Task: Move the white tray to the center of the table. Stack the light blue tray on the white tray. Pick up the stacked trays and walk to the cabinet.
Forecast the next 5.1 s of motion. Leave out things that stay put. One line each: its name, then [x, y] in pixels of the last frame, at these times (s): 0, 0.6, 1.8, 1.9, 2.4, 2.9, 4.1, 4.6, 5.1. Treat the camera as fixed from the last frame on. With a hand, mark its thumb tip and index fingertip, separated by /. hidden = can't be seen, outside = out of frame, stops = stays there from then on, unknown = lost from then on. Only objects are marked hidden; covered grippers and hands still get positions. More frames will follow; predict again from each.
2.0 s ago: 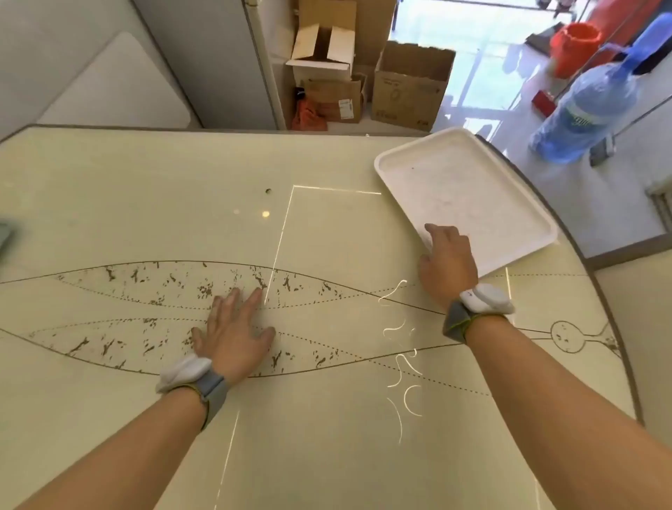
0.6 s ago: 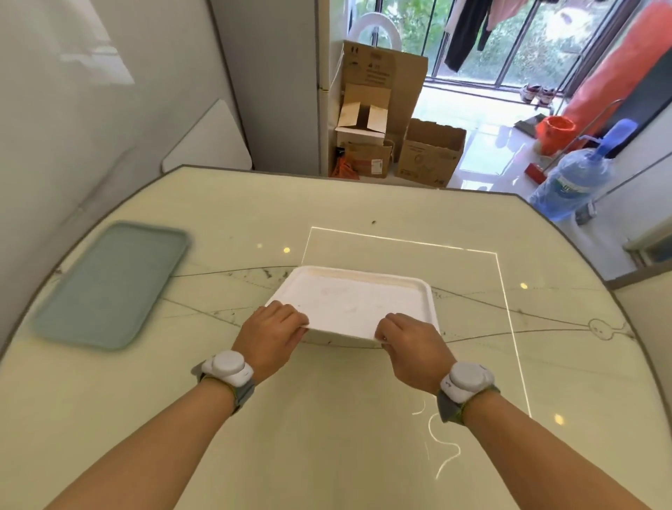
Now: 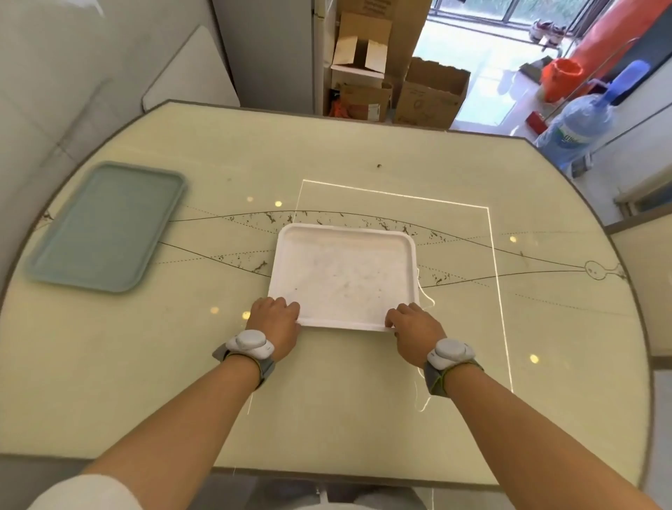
light blue tray: [107, 226] [107, 226] [157, 277] [161, 275] [281, 221] [350, 256] [350, 289] [429, 315] [572, 394]
left hand: [296, 320]/[290, 317] [223, 328]/[228, 321] [52, 355]/[60, 340] [68, 340]/[62, 335] [194, 267]/[185, 263] [309, 298]/[301, 295] [276, 293]/[272, 282] [366, 282]/[358, 287] [577, 400]/[572, 375]
right hand: [402, 331]/[390, 322] [338, 303]/[324, 297] [169, 266]/[157, 263] [170, 265]/[159, 263] [316, 240]/[311, 237] [421, 306]/[417, 302] [413, 307]/[419, 300] [525, 368]/[517, 370] outside

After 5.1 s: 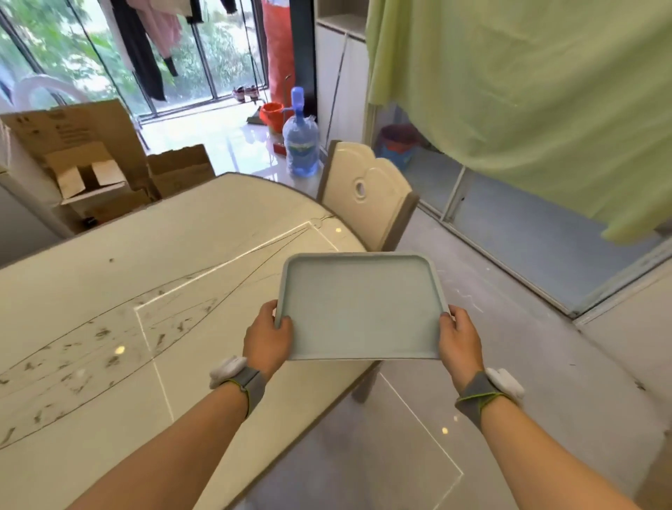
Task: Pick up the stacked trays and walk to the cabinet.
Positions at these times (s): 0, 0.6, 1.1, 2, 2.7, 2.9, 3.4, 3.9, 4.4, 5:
light blue tray: [362, 306] [456, 226] [440, 145] [424, 101] [362, 60] [348, 54] [319, 30] [275, 12] outside outside
left hand: [284, 315]/[282, 302] [387, 230]/[380, 214] [385, 152]/[376, 143] [393, 114]/[387, 103] [333, 73]/[325, 66] [322, 64]/[315, 57] [296, 38]/[289, 33] [246, 12]/[248, 18] outside outside
right hand: [446, 312]/[441, 306] [535, 233]/[527, 226] [501, 147]/[496, 137] [457, 103]/[452, 90] [394, 60]/[389, 49] [377, 57]/[372, 46] [345, 31]/[339, 22] [303, 15]/[299, 7] outside outside

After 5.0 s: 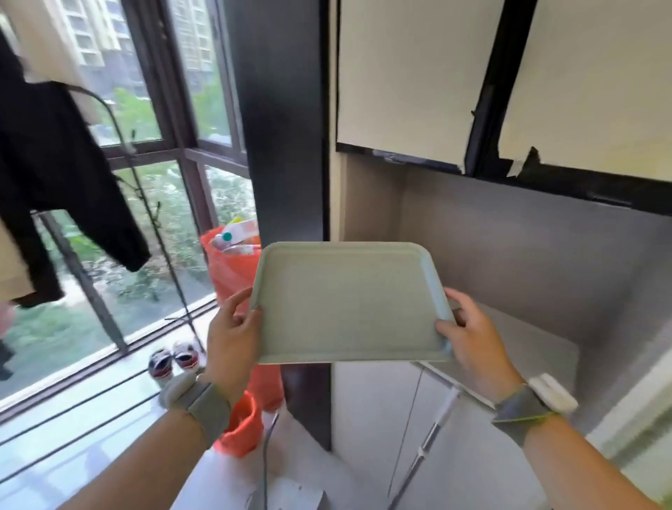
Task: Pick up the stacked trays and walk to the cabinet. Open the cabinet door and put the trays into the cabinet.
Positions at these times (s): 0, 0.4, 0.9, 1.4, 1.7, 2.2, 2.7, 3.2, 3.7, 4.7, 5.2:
white tray: hidden hidden hidden hidden hidden hidden hidden hidden hidden [351, 190] [463, 145]
light blue tray: [349, 301] [337, 254] [345, 239] [331, 230] [329, 231] [396, 256] [444, 281] [370, 281] [380, 250] [360, 131] [466, 99]
black-framed cabinet door: [583, 95] [583, 95] [583, 95] outside outside outside outside outside stops
left hand: [260, 310]/[256, 292] [288, 253]/[290, 241] [282, 229]/[283, 215] [253, 220]/[254, 204] [262, 222]/[263, 206] [352, 236]/[358, 219] [406, 246]/[415, 225] [381, 236]/[395, 220] [405, 220]/[412, 194] [438, 239]/[455, 226] [505, 180]/[516, 175]
right hand: [436, 324]/[436, 288] [444, 289]/[450, 271] [480, 186]/[477, 184] [489, 174]/[485, 176] [490, 190]/[478, 192] outside/[626, 301] outside [617, 394]/[615, 388] [635, 426]/[651, 409] [525, 239]/[553, 226] [567, 187]/[553, 174]

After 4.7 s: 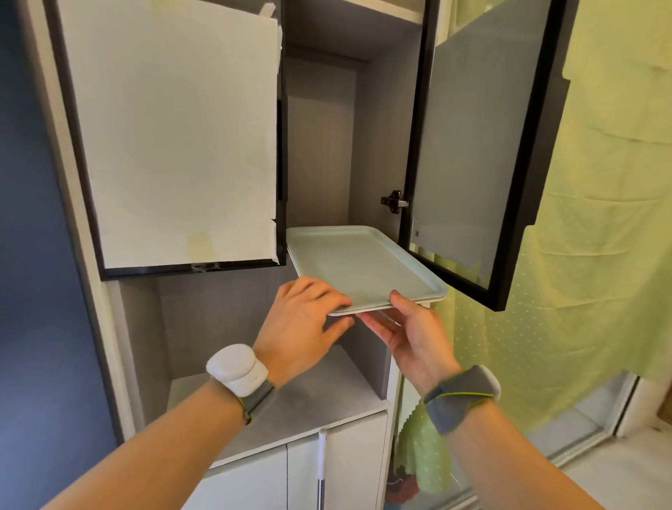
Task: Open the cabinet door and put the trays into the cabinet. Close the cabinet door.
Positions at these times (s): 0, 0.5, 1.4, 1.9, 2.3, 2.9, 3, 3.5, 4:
white tray: [368, 309] [375, 256] [362, 236] [321, 234] [301, 231] [333, 230] stops
light blue tray: [359, 267] [374, 232] [348, 220] [320, 221] [304, 217] [330, 220] stops
black-framed cabinet door: [483, 147] [483, 147] [483, 147] [483, 147] [483, 147] [483, 147] [483, 147] [488, 149] [398, 136]
left hand: [348, 317]/[348, 304] [338, 263]/[339, 259] [246, 212]/[228, 175] [246, 214]/[229, 178] [246, 214]/[229, 177] [275, 221]/[247, 189] [299, 226]/[280, 204] [476, 294]/[483, 288] [374, 275]/[359, 271]
right hand: [388, 295]/[386, 282] [379, 261]/[371, 256] [306, 252]/[313, 252] [346, 246]/[340, 242] [318, 233]/[307, 233] [380, 286]/[368, 278] [398, 298]/[389, 290] [494, 329]/[495, 299] [384, 317]/[369, 287]

